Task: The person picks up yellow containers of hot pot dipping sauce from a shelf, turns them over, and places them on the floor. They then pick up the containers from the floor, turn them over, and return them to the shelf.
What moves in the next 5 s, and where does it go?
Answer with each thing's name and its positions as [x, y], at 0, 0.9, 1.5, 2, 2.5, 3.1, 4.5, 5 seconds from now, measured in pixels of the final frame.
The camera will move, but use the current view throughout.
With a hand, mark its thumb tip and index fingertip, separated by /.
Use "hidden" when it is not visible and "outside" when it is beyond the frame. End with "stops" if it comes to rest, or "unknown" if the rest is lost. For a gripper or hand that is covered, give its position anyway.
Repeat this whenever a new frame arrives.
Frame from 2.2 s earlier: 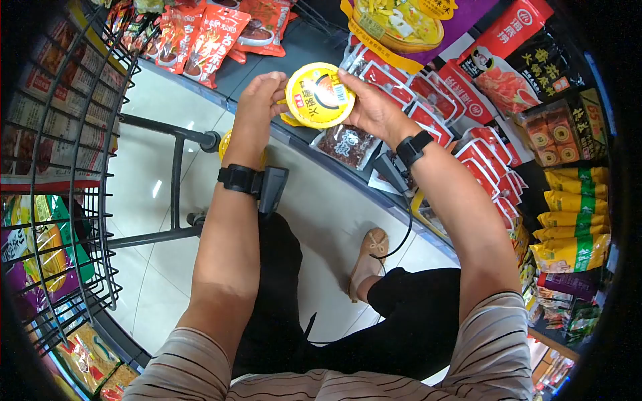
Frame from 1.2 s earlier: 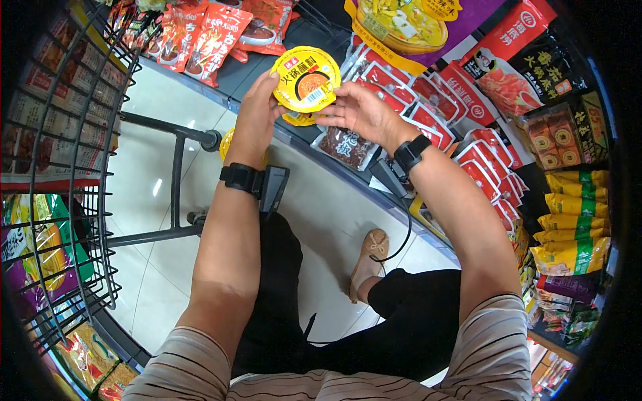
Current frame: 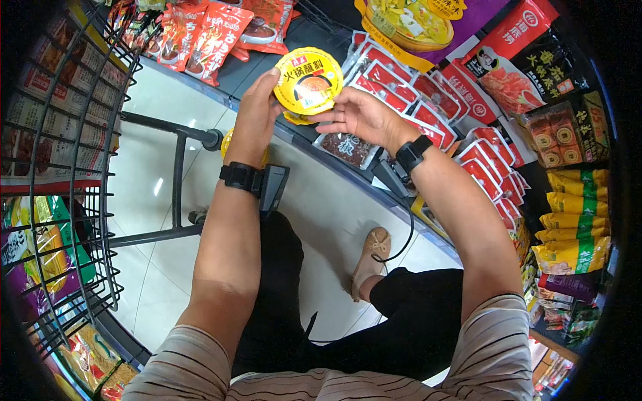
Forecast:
yellow hot pot dipping sauce tub: [308, 81] [310, 98] [314, 88] [313, 86] [301, 81] [296, 83] [280, 99] [278, 101]
left hand: [272, 70]/[288, 68] [280, 70]/[297, 75] [276, 68]/[293, 69] [290, 81]/[297, 73] [287, 79]/[289, 62] [279, 76]/[284, 61] [296, 91]/[305, 74] [298, 109]/[303, 70]
right hand: [335, 91]/[315, 96] [336, 91]/[324, 96] [338, 94]/[329, 90] [334, 96]/[331, 82] [317, 102]/[320, 68] [315, 103]/[317, 68] [292, 133]/[303, 107] [292, 136]/[301, 111]

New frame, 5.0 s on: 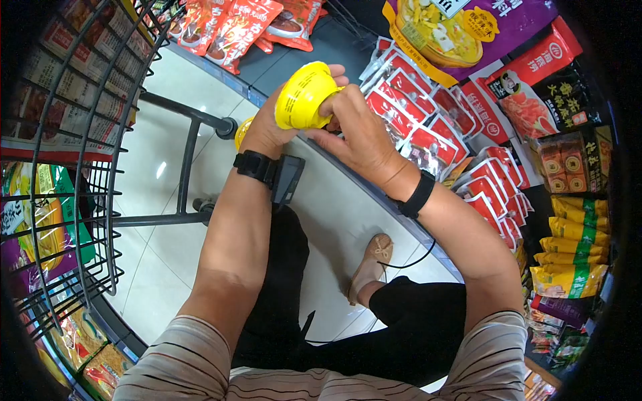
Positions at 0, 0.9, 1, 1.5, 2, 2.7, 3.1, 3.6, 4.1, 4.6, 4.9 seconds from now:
yellow hot pot dipping sauce tub: [307, 96] [304, 96] [304, 97] [302, 97] [302, 97] [302, 98] [306, 94] [320, 93] [330, 91] stops
left hand: [327, 108]/[334, 69] [307, 81]/[331, 68] [316, 91]/[332, 68] [309, 80]/[330, 67] [316, 85]/[333, 66] [317, 86]/[334, 67] [332, 116]/[334, 73] [323, 91]/[336, 91] [331, 93]/[343, 99] stops
right hand: [317, 134]/[330, 109] [314, 136]/[326, 112] [314, 136]/[326, 112] [313, 136]/[324, 113] [315, 137]/[324, 116] [315, 139]/[323, 114] [317, 130]/[333, 105] [327, 105]/[349, 75] [341, 95]/[348, 76] [344, 92]/[351, 77] [345, 92]/[351, 78]

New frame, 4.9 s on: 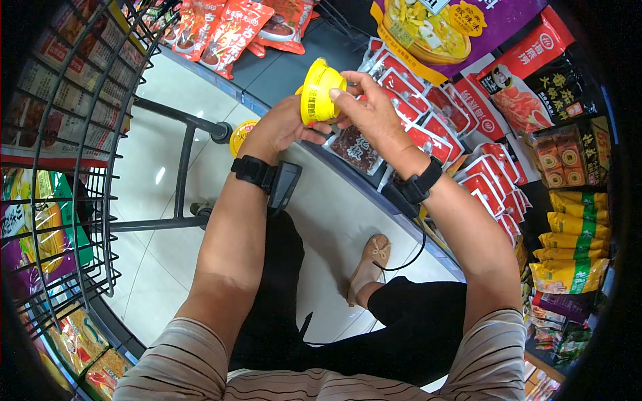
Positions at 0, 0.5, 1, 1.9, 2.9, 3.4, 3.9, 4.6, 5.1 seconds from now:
right hand: [333, 93]/[340, 79] [335, 89]/[340, 81] [343, 82]/[341, 85] [355, 80]/[335, 104] [360, 83]/[335, 108] [359, 82]/[331, 112] stops

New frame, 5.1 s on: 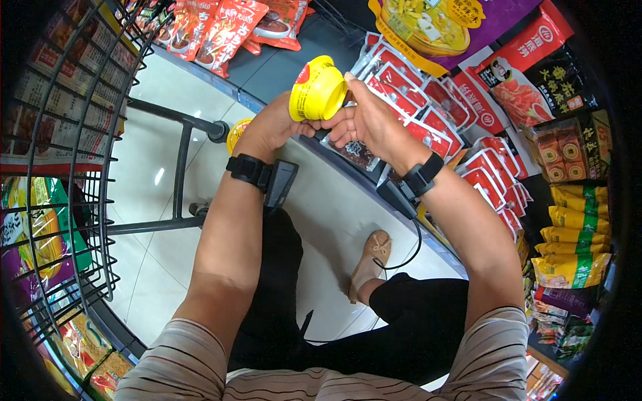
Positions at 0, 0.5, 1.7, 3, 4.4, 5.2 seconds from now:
yellow hot pot dipping sauce tub: [318, 90] [318, 90] [323, 88] [328, 84] stops
left hand: [319, 92]/[327, 102] [317, 94]/[324, 106] [317, 95]/[320, 107] [317, 95]/[321, 111] [305, 76]/[307, 88] [301, 73]/[304, 82]
right hand: [352, 74]/[326, 104] [351, 75]/[330, 99] [353, 71]/[330, 95] [354, 69]/[335, 89] [360, 68]/[332, 76] [365, 66]/[338, 79]

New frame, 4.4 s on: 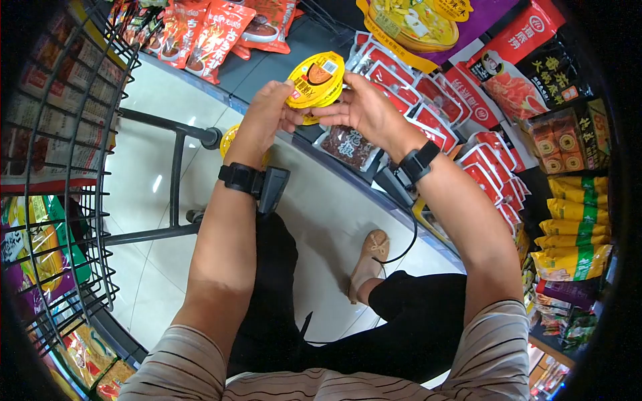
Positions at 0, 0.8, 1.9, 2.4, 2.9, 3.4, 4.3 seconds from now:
yellow hot pot dipping sauce tub: [315, 81] [317, 81] [319, 80] [314, 91] [317, 102] [323, 102] [333, 117]
left hand: [293, 80]/[296, 92] [289, 78]/[293, 86] [281, 74]/[288, 70] [287, 86]/[284, 82] [286, 97]/[284, 89] [281, 96]/[276, 91] [235, 123]/[220, 120]
right hand: [347, 69]/[320, 78] [353, 67]/[326, 81] [340, 83]/[329, 90] [325, 96]/[318, 115] [325, 111]/[323, 128] [329, 115]/[328, 124] [329, 88]/[329, 103]

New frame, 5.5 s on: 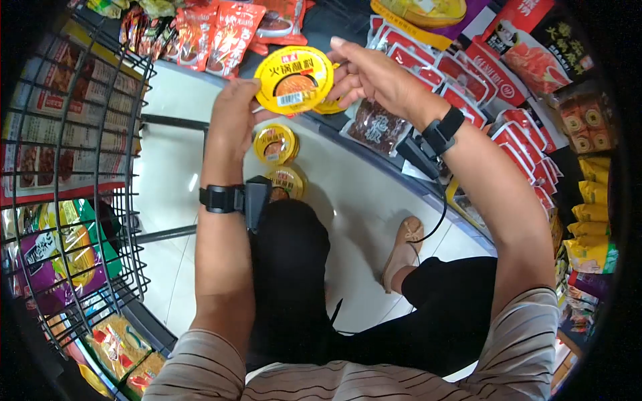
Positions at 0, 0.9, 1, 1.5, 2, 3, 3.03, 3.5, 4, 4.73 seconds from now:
yellow hot pot dipping sauce tub: [294, 79] [324, 75] [323, 75] [323, 74] [325, 74] [328, 72] [328, 72] [323, 59] [303, 51] [294, 50]
left hand: [256, 81]/[264, 84] [287, 80]/[290, 70] [287, 81]/[290, 70] [287, 81]/[288, 71] [285, 82]/[289, 69] [286, 80]/[291, 66] [286, 80]/[291, 66] [272, 66]/[274, 51] [241, 62]/[250, 40] [231, 64]/[244, 39]
right hand: [337, 43]/[324, 66] [354, 72]/[355, 72] [354, 72]/[353, 71] [351, 70]/[349, 70] [354, 69]/[350, 70] [359, 65]/[352, 68] [359, 64]/[352, 68] [358, 53]/[358, 63] [355, 44]/[367, 63] [350, 38]/[365, 60]

